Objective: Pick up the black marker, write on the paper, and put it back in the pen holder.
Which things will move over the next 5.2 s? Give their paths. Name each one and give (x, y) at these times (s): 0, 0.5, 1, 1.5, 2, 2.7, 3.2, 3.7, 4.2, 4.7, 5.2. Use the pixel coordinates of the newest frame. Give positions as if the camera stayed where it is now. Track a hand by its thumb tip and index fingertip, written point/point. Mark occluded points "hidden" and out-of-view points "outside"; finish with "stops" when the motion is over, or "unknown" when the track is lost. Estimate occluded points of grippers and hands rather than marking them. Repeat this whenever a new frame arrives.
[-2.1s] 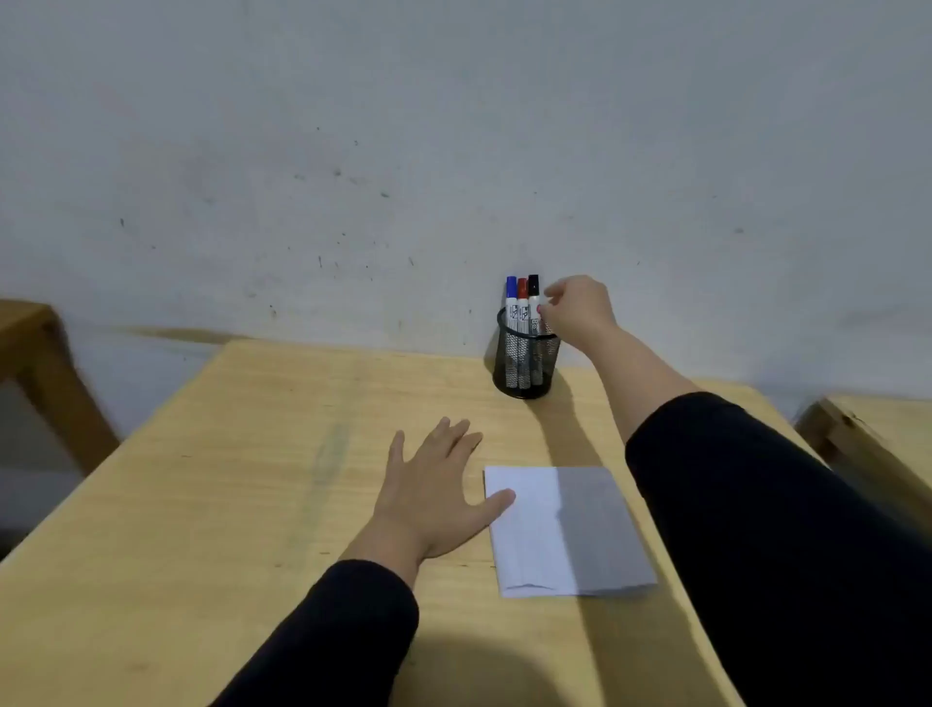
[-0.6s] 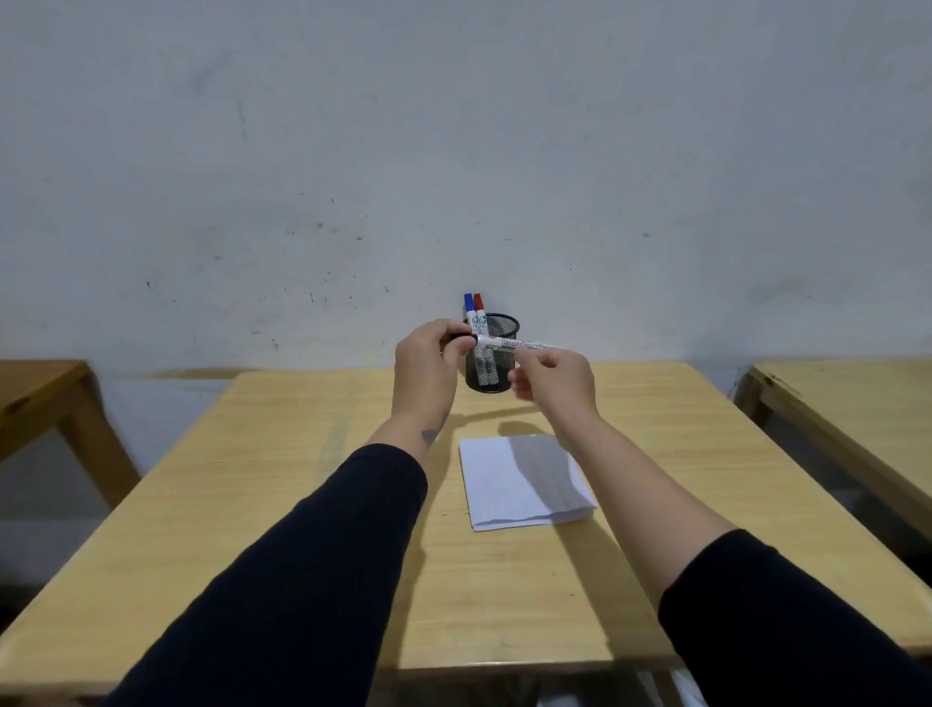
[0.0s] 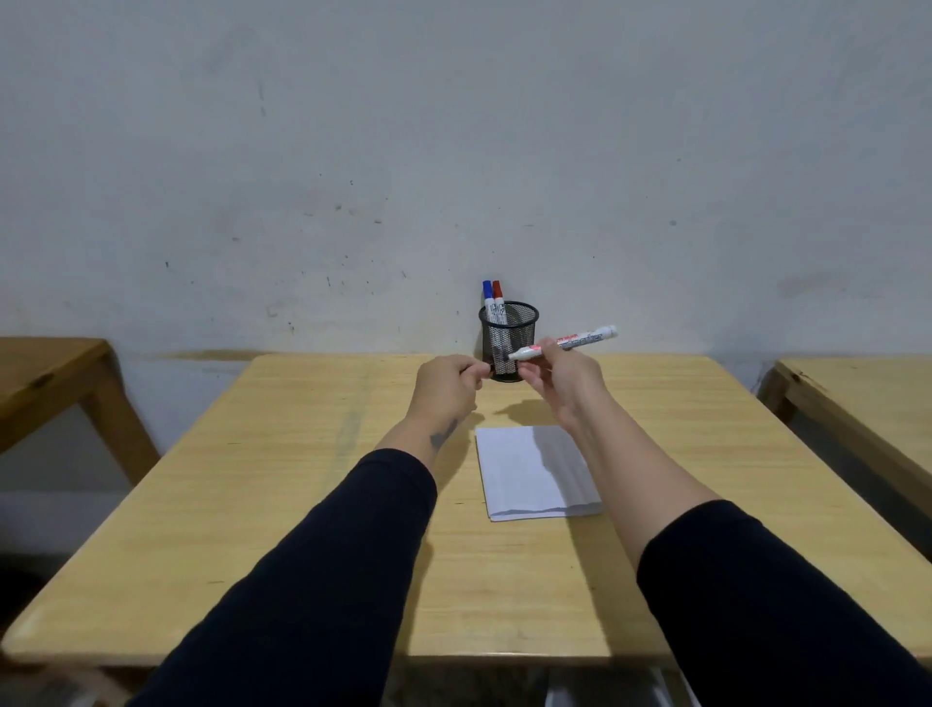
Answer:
black marker: (562, 344) (539, 363) (533, 394) (523, 398) (534, 394) (556, 356) (557, 316) (550, 325) (517, 325) (520, 254) (512, 307)
black marker cap: (468, 376) (455, 409) (457, 412) (457, 412) (457, 412) (464, 390) (481, 328) (488, 337) (474, 323) (521, 215) (507, 281)
left hand: (480, 363)/(489, 375) (458, 413)/(459, 413) (484, 443)/(445, 402) (483, 444)/(446, 403) (484, 444)/(444, 401) (463, 388)/(463, 382) (476, 333)/(483, 321) (489, 337)/(491, 330) (469, 319)/(476, 316) (514, 336)/(463, 306) (530, 343)/(495, 316)
right hand: (541, 341)/(530, 346) (519, 361)/(519, 376) (496, 383)/(491, 405) (484, 399)/(487, 419) (494, 389)/(494, 407) (519, 366)/(512, 359) (517, 323)/(522, 316) (511, 337)/(521, 324) (515, 326)/(524, 295) (520, 245)/(521, 238) (533, 298)/(526, 302)

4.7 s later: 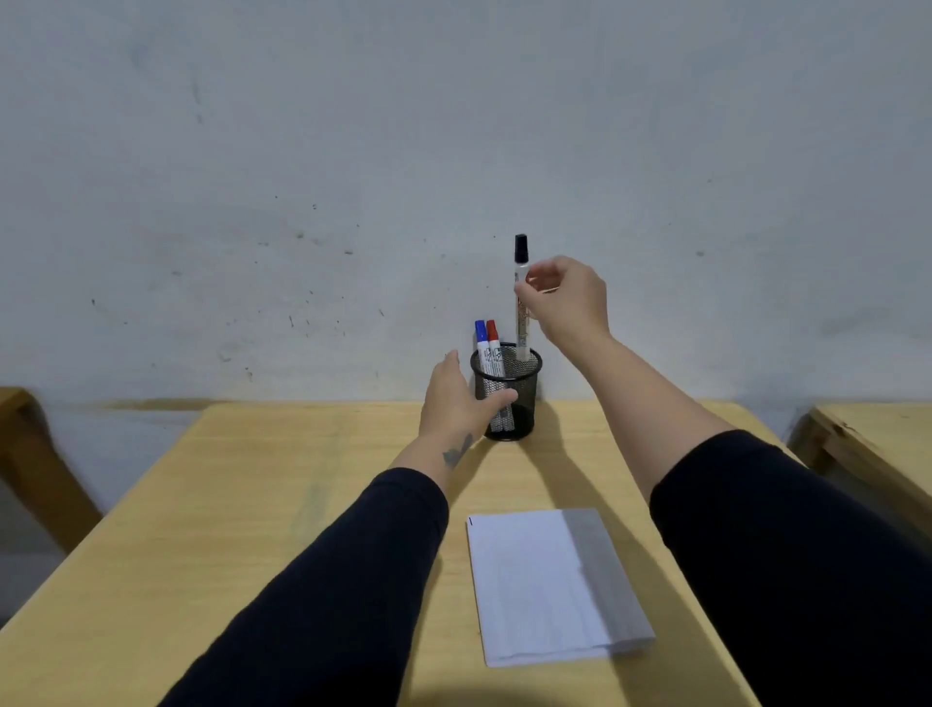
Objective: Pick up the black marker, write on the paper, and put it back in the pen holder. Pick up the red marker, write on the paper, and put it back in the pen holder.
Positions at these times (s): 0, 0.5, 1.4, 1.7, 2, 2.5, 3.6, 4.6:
black marker: (521, 299) (512, 357) (505, 368) stops
red marker: (499, 372) (499, 372) (491, 350) (509, 295) (539, 380) (520, 392) (555, 471) (524, 474)
black marker cap: (521, 248) (504, 322) (489, 326) stops
red marker cap: (492, 329) (492, 329) (484, 316) (500, 241) (502, 329) (457, 401) (455, 512) (458, 514)
left hand: (514, 391)/(452, 350) (532, 396)/(490, 361) (522, 393)/(494, 361) (518, 394)/(469, 349) (484, 357)/(481, 309) (453, 396)/(463, 391) (446, 506)/(446, 484) (479, 537)/(437, 477)
right hand: (520, 283)/(521, 275) (535, 341)/(527, 348) (497, 340)/(494, 344) (512, 273)/(505, 259) (524, 356)/(506, 355) (539, 396)/(523, 406) (506, 469)/(513, 474) (484, 479)/(484, 506)

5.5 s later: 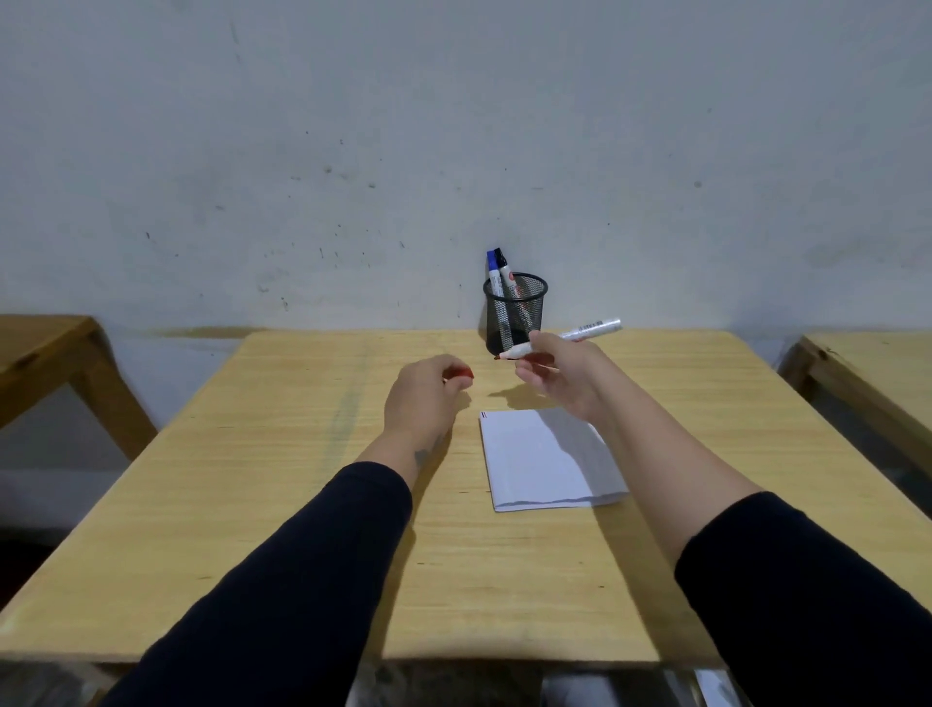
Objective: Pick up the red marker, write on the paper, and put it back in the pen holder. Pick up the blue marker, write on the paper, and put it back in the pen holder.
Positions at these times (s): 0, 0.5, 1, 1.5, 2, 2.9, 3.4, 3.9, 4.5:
red marker: (559, 340) (552, 308) (546, 320) (520, 302) (528, 256) (515, 285) (506, 304) stops
blue marker: (499, 300) (499, 300) (499, 300) (499, 300) (499, 300) (499, 278) (528, 283) (528, 357) (563, 348)
red marker cap: (462, 375) (489, 329) (486, 339) (484, 283) (527, 215) hidden hidden (484, 273) (484, 273)
blue marker cap: (492, 261) (492, 261) (492, 261) (492, 261) (492, 261) (491, 245) (492, 241) (488, 343) (488, 364)
left hand: (466, 376)/(470, 371) (489, 335)/(496, 326) (488, 341)/(494, 334) (485, 286)/(489, 263) (540, 319)/(496, 293) (533, 312)/(500, 284) (493, 286)/(479, 239) (481, 342)/(490, 339) (474, 360)/(488, 374)
right hand: (527, 338)/(525, 351) (516, 312)/(520, 315) (509, 324)/(521, 317) (514, 298)/(509, 287) (525, 235)/(530, 236) (495, 266)/(503, 273) (505, 254)/(501, 261) (503, 348)/(502, 353) (542, 342)/(535, 356)

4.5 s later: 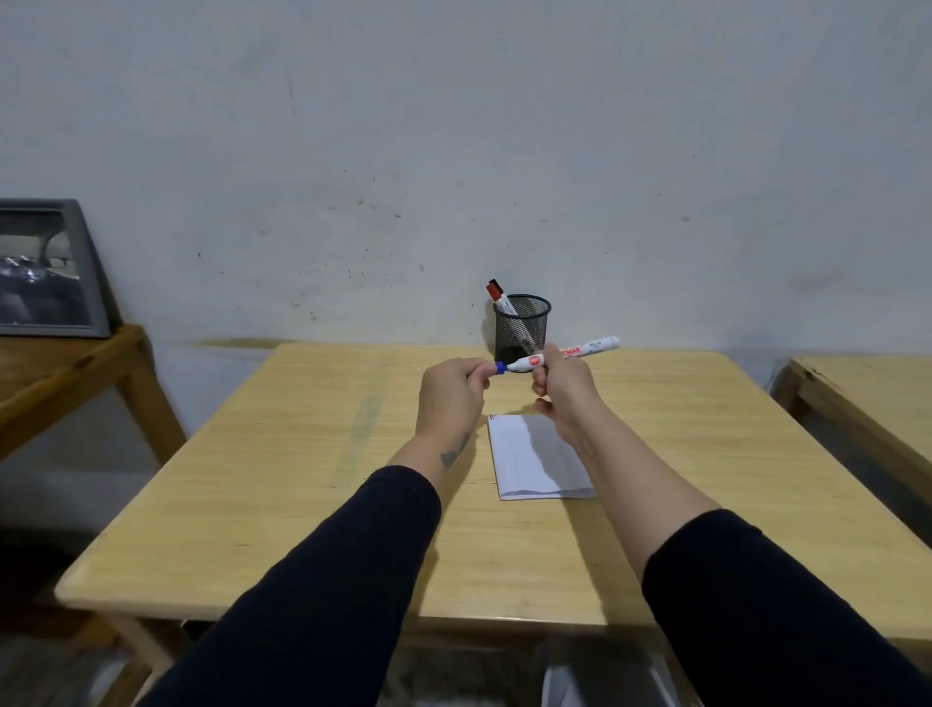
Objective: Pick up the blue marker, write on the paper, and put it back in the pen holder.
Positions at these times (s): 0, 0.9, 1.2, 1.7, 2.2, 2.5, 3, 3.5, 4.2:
blue marker: (562, 354) (541, 379) (540, 385) (536, 386) (558, 359) (555, 353) (562, 313) (555, 327) (543, 279)
blue marker cap: (497, 369) (468, 421) (468, 421) (468, 421) (469, 423) (472, 376) (499, 319) (495, 333) (516, 258)
left hand: (484, 365)/(496, 378) (493, 425)/(467, 395) (494, 426)/(467, 394) (495, 425)/(467, 395) (475, 411)/(473, 402) (471, 373)/(470, 372) (499, 324)/(503, 313) (496, 336)/(502, 329) (507, 300)/(476, 274)
right hand: (544, 351)/(538, 362) (510, 371)/(500, 386) (510, 383)/(507, 398) (509, 387)/(507, 402) (515, 365)/(519, 366) (520, 346)/(520, 363) (526, 319)/(530, 308) (517, 338)/(523, 326) (535, 283)/(531, 274)

